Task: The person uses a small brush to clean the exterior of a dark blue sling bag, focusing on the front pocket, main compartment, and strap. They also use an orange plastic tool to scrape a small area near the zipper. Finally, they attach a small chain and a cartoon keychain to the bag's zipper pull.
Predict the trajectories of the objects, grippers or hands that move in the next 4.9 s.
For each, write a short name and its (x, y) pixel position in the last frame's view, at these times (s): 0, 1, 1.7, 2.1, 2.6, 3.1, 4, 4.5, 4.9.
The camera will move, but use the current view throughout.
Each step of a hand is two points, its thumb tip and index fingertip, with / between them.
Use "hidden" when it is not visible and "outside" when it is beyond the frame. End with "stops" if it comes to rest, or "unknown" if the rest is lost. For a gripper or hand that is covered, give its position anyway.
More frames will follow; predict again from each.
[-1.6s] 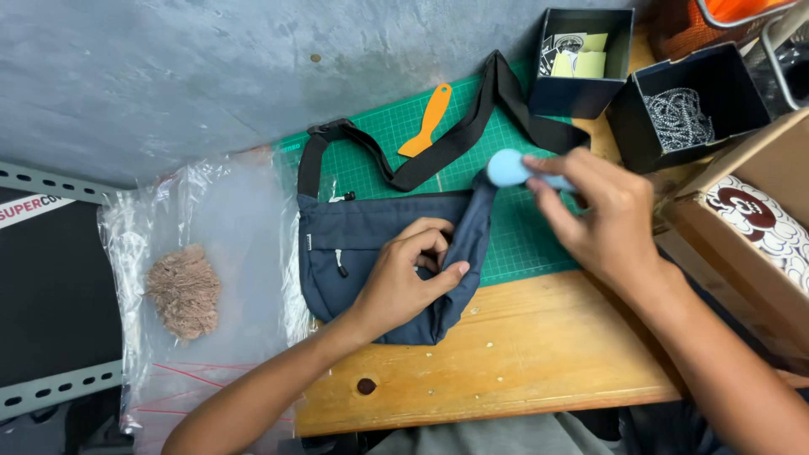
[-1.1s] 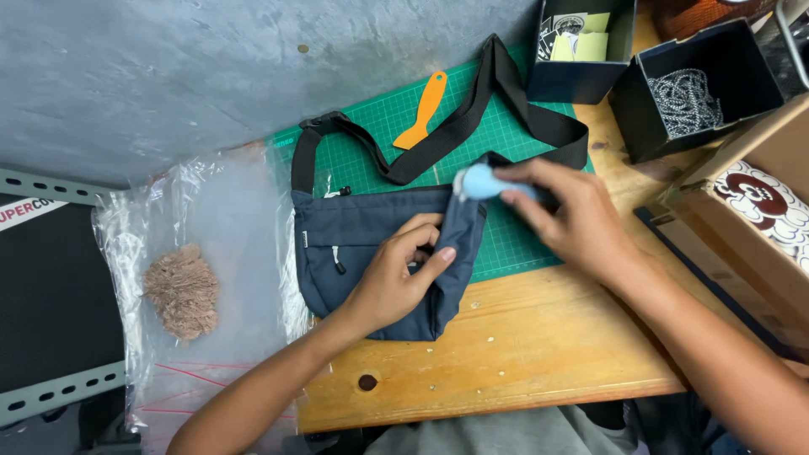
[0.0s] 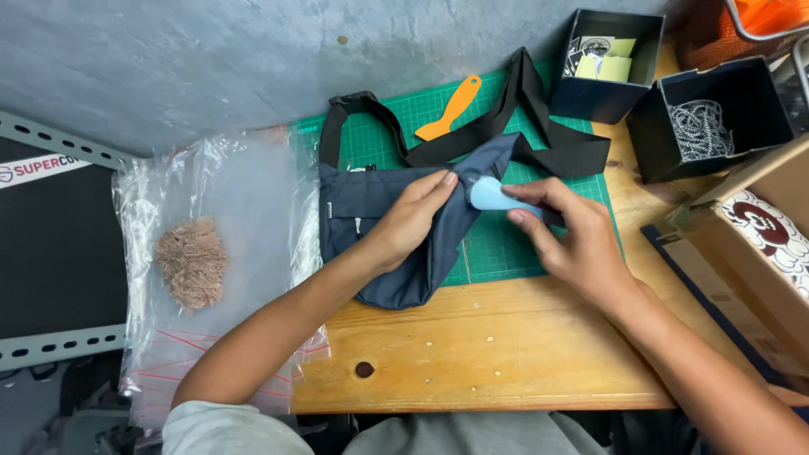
dark blue sling bag: (411, 230) (419, 204) (439, 183) (441, 184) (348, 171) (420, 214) (429, 195) (430, 221) (435, 217)
small light blue brush: (501, 197) (503, 211) (401, 261) (397, 283) (482, 254) (507, 217) (556, 179) (526, 290) (474, 301)
left hand: (452, 180)/(469, 182) (419, 264)/(414, 248) (403, 215)/(422, 208) (405, 204)/(426, 196) (253, 145)/(295, 100) (388, 319)/(388, 316) (416, 253)/(420, 256) (413, 293)/(413, 300) (416, 294)/(415, 303)
right hand: (510, 215)/(508, 197) (516, 222)/(508, 200) (421, 267)/(406, 260) (425, 283)/(415, 287) (504, 263)/(494, 251) (525, 229)/(517, 211) (574, 194)/(568, 178) (538, 291)/(529, 283) (484, 293)/(468, 282)

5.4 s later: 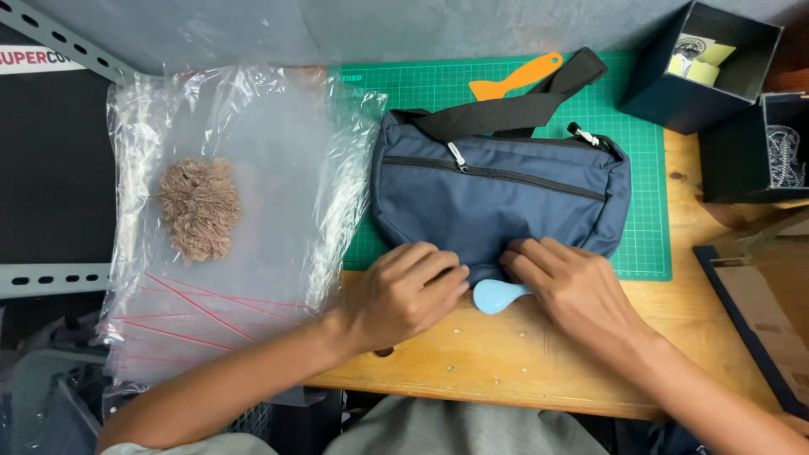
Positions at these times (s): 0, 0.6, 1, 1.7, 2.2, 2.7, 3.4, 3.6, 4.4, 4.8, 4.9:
dark blue sling bag: (498, 192) (503, 198) (498, 186) (495, 194) (488, 207) (499, 215) (498, 212) stops
small light blue brush: (501, 294) (551, 309) (550, 272) (541, 279) (556, 302) (567, 318) (585, 315) (596, 263) (553, 274) (607, 247) (551, 279)
left hand: (463, 281)/(462, 276) (454, 241)/(442, 239) (449, 230)/(444, 240) (432, 230)/(421, 248) (453, 278)/(445, 248) (370, 57)/(353, 55) (466, 333)/(480, 279) (479, 343)/(493, 284) (492, 325)/(499, 270) stops
right hand: (521, 260)/(522, 277) (530, 265)/(539, 241) (577, 242)/(570, 241) (581, 257)/(578, 255) (574, 270)/(566, 265) (583, 291)/(574, 283) (561, 343)/(559, 275) (614, 274)/(610, 223) (581, 293)/(564, 278) (622, 271)/(614, 262) (575, 306)/(560, 284)

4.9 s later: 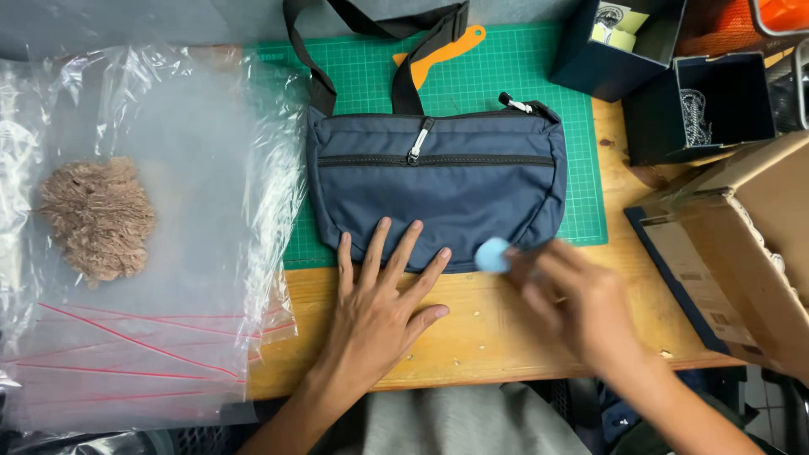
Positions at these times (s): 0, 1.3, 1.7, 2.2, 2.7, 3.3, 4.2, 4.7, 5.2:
dark blue sling bag: (437, 190) (442, 185) (441, 186) (437, 188) (434, 188) (437, 188) (391, 192) (409, 185) (414, 180)
small light blue brush: (498, 257) (527, 276) (539, 240) (528, 246) (544, 195) (531, 167) (330, 236) (329, 148) (334, 124)
left hand: (448, 309)/(450, 253) (473, 261)/(479, 245) (469, 257)/(479, 241) (466, 265)/(485, 240) (463, 267)/(495, 249) (471, 294)/(481, 257) (324, 279)/(323, 264) (355, 287)/(325, 242) (343, 240)/(316, 193)
right hand: (522, 281)/(507, 261) (558, 294)/(553, 299) (566, 255)/(555, 246) (549, 270)/(555, 274) (559, 204)/(560, 203) (550, 174)/(545, 167) (342, 225)/(339, 225) (350, 142)/(349, 140) (358, 113)/(361, 117)

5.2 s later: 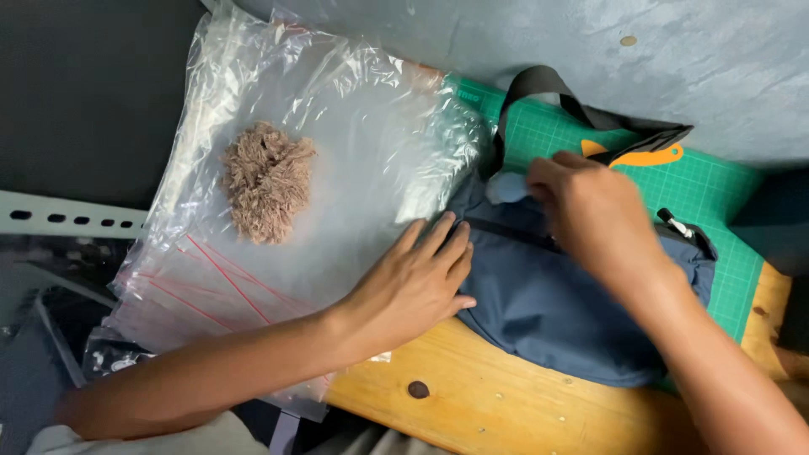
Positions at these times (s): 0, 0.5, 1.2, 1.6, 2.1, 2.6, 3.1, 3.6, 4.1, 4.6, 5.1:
dark blue sling bag: (575, 281) (564, 283) (563, 273) (560, 269) (560, 271) (599, 272) (601, 272) (595, 268) (582, 269) (576, 270) (574, 264)
small light blue brush: (509, 188) (497, 217) (496, 182) (502, 189) (545, 200) (500, 210) (504, 216) (512, 213) (556, 214) (612, 221) (526, 208)
left hand: (476, 301)/(468, 245) (477, 163)/(439, 173) (451, 165)/(451, 186) (444, 171)/(444, 190) (452, 180)/(447, 200) (474, 211)/(469, 212) (476, 211)/(471, 213) (495, 200)/(462, 206) (471, 250)/(473, 213) (451, 240)/(463, 219) (457, 250)/(483, 234)
right hand: (539, 189)/(540, 194) (524, 227)/(524, 226) (522, 194)/(523, 197) (527, 197)/(531, 204) (562, 217)/(568, 214) (511, 242)/(502, 203) (526, 246)/(512, 216) (531, 240)/(510, 202) (578, 215)/(578, 218) (641, 226)/(634, 214) (546, 212)/(546, 209)

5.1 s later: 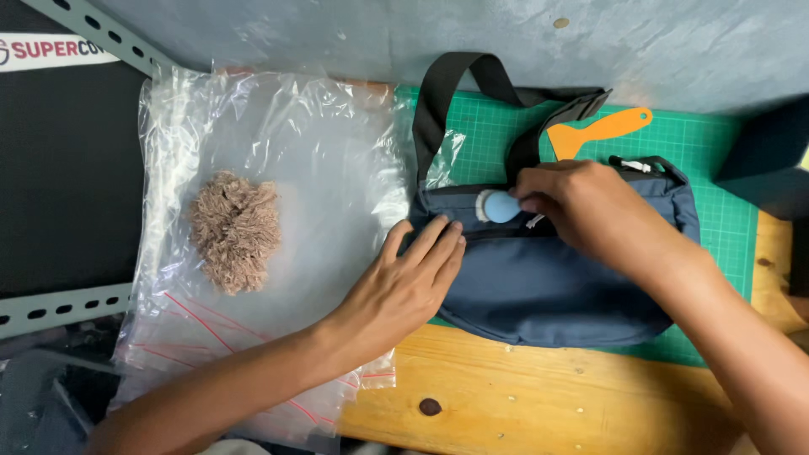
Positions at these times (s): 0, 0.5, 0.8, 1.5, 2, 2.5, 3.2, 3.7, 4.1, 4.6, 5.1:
dark blue sling bag: (556, 259) (555, 260) (549, 265) (550, 265) (540, 270) (533, 265) (541, 266) (513, 269) (516, 269) stops
small light blue brush: (502, 206) (446, 210) (537, 209) (584, 195) (538, 197) (523, 210) (491, 203) (619, 237) (557, 241) (535, 244) (617, 291)
left hand: (437, 266)/(460, 245) (436, 268)/(453, 262) (431, 266)/(449, 265) (428, 269)/(443, 272) (528, 310)/(551, 253) (517, 294)/(549, 250) (508, 286)/(552, 246) (470, 296)/(561, 274) (498, 302)/(544, 280) (499, 303)/(549, 286) (488, 300)/(554, 287)
right hand: (522, 207)/(522, 204) (470, 202)/(465, 203) (564, 206)/(552, 205) (618, 188)/(604, 190) (563, 198)/(552, 191) (538, 209)/(535, 206) (510, 198)/(513, 202) (636, 244)/(631, 239) (581, 236)/(583, 245) (545, 232)/(548, 239) (637, 280)/(628, 285)

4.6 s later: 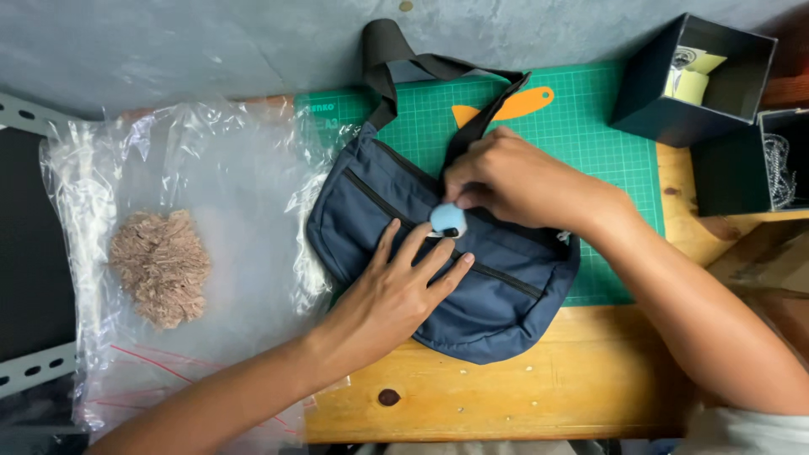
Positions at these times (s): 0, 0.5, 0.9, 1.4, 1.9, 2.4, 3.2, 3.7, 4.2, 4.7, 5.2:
small light blue brush: (449, 220) (536, 248) (424, 184) (424, 197) (532, 252) (416, 150) (408, 214) (546, 274) (376, 179) (523, 271) (383, 189)
left hand: (426, 283)/(467, 257) (417, 283)/(472, 257) (418, 285)/(472, 259) (428, 289)/(469, 259) (422, 285)/(468, 255) (421, 289)/(474, 257) (411, 295)/(433, 254) (404, 295)/(429, 252) (413, 293)/(433, 254) (400, 295)/(433, 252) (414, 293)/(434, 250)
right hand: (456, 207)/(459, 213) (551, 234)/(544, 240) (445, 169)/(450, 181) (448, 171)/(449, 188) (561, 247)/(553, 250) (441, 143)/(437, 147) (417, 200)/(427, 206) (564, 269)/(555, 271) (394, 168)/(406, 180) (541, 268)/(538, 275) (406, 179)/(403, 181)

